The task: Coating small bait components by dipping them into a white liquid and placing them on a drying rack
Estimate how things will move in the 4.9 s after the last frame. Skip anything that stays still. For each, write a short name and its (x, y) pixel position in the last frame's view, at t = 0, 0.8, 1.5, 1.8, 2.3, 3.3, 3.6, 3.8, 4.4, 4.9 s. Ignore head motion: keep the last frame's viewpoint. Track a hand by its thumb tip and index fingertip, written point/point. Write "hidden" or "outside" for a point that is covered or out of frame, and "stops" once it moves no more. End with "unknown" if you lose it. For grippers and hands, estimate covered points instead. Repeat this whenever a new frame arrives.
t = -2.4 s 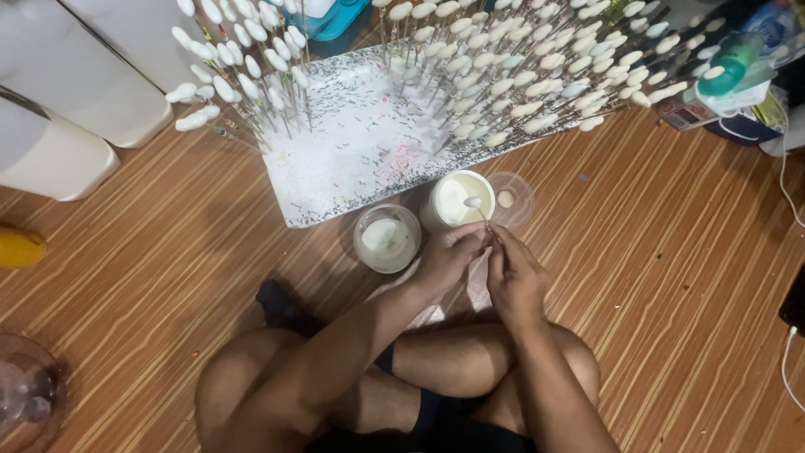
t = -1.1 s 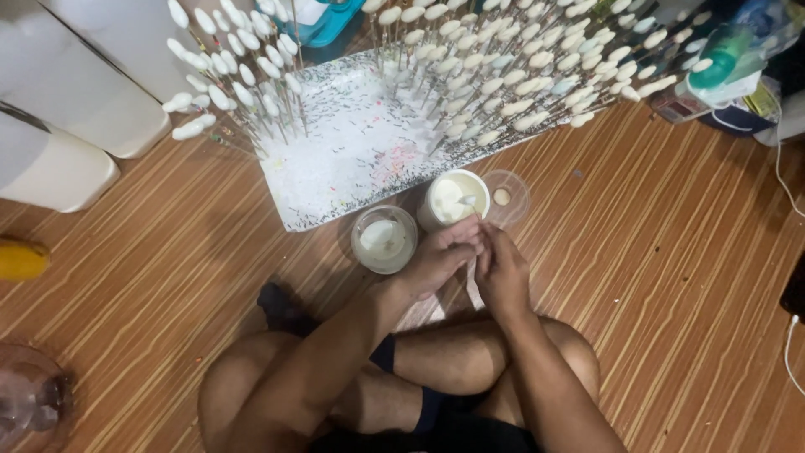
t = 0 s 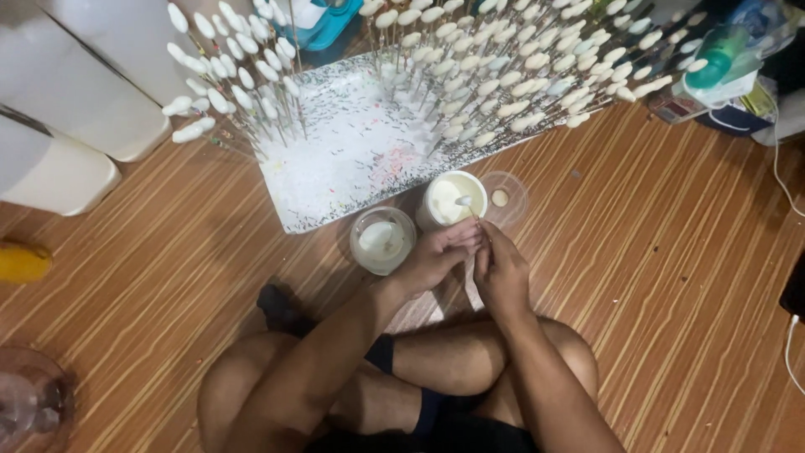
white bait on a skewer: (472, 213) (469, 213) (520, 243) (516, 218) (444, 220) (409, 215) (411, 210) (416, 205) (420, 203) (417, 230)
left hand: (468, 255)/(473, 216) (377, 197)/(382, 175) (363, 197)/(374, 175) (351, 213)/(360, 183) (336, 215)/(331, 191) (341, 194)/(336, 182) stops
right hand: (487, 244)/(482, 227) (484, 236)/(481, 224) (508, 242)/(510, 236) (514, 242)/(508, 231) (461, 245)/(455, 237) (440, 221)/(437, 220) (446, 214)/(441, 216) (449, 213)/(446, 211) (460, 210)/(451, 208) (451, 237)/(444, 235)

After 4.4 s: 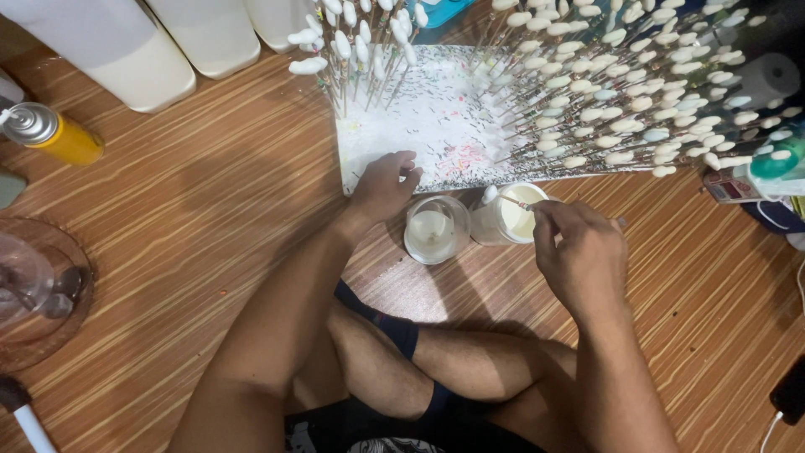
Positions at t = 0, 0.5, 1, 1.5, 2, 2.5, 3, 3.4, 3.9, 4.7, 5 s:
white bait on a skewer: (507, 199) (486, 224) (458, 238) (447, 238) (446, 239) (448, 239) (485, 239) (496, 244) (467, 234) stops
right hand: (545, 217)/(537, 213) (518, 241)/(513, 237) (481, 246)/(474, 242) (465, 250)/(463, 243) (462, 255)/(461, 245) (465, 255)/(464, 245) (490, 247)/(485, 241) (498, 250)/(493, 247) (483, 251)/(480, 246) stops

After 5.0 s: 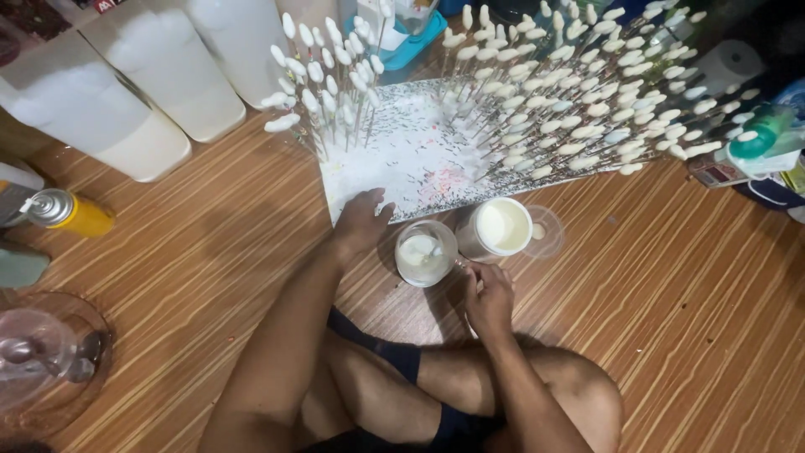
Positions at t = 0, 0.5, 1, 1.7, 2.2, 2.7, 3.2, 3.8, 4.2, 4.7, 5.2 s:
white bait on a skewer: (450, 258) (453, 255) (453, 254) (453, 252) (452, 254) (450, 256) (450, 254) (450, 254) (461, 192) (407, 75) (387, 77)
left hand: (392, 205)/(381, 192) (392, 206)/(380, 192) (390, 206)/(380, 193) (389, 206)/(379, 193) (390, 206)/(379, 194) (387, 202)/(376, 190) (382, 189)/(376, 171) (378, 179)/(373, 158) (377, 177)/(370, 154) stops
right hand: (467, 271)/(466, 267) (471, 271)/(469, 265) (471, 268)/(468, 263) (471, 267)/(469, 262) (469, 266)/(466, 262) (468, 270)/(468, 269) (471, 268)/(468, 265) (468, 270)/(469, 260) (459, 208)/(457, 201) (396, 91)/(401, 92) (379, 89)/(384, 94)

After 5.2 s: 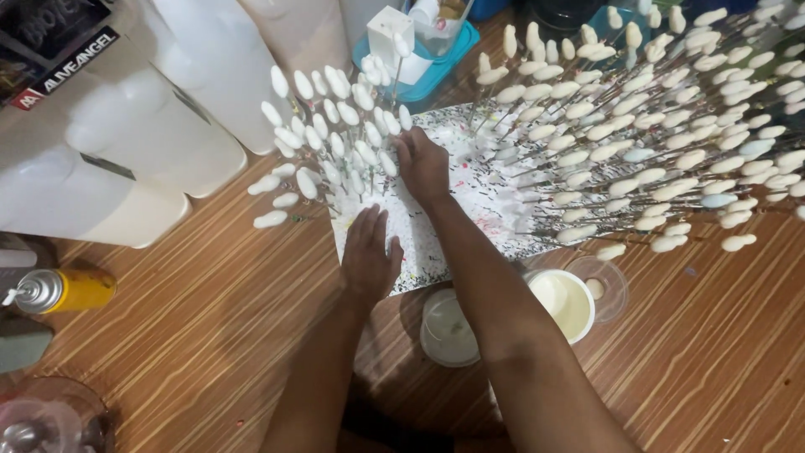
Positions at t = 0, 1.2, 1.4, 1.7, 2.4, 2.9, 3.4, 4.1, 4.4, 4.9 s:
cream bait on a skewer: hidden hidden hidden hidden hidden hidden hidden (481, 116) (480, 114) (483, 169)
right hand: (395, 140)/(402, 145) (391, 136)/(395, 141) (390, 138)/(393, 142) (386, 139)/(390, 146) (389, 143)/(393, 144) (425, 135)/(430, 133) (454, 133)/(478, 129) (477, 121)/(473, 116) (480, 114)/(471, 114) (483, 161)/(466, 164)

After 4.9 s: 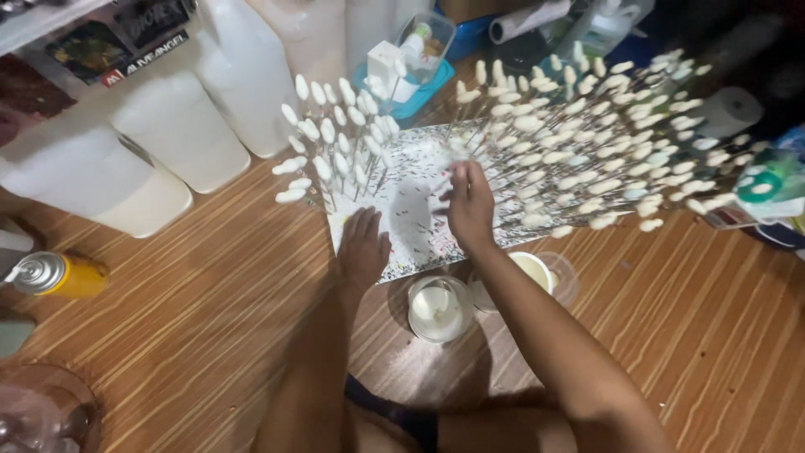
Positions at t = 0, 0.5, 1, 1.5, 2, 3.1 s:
cream bait on a skewer: (463, 174) (519, 288) (535, 356) (588, 302) (548, 296) (549, 293)
left hand: (385, 235)/(378, 213) (412, 247)/(416, 231) (498, 303)/(499, 296) (517, 327)/(519, 327) (513, 315)/(519, 321) (511, 315)/(520, 322)
right hand: (463, 166)/(449, 171) (522, 305)/(505, 299) (543, 362)/(533, 333) (590, 304)/(577, 293) (554, 303)/(544, 304) (554, 297)/(546, 304)

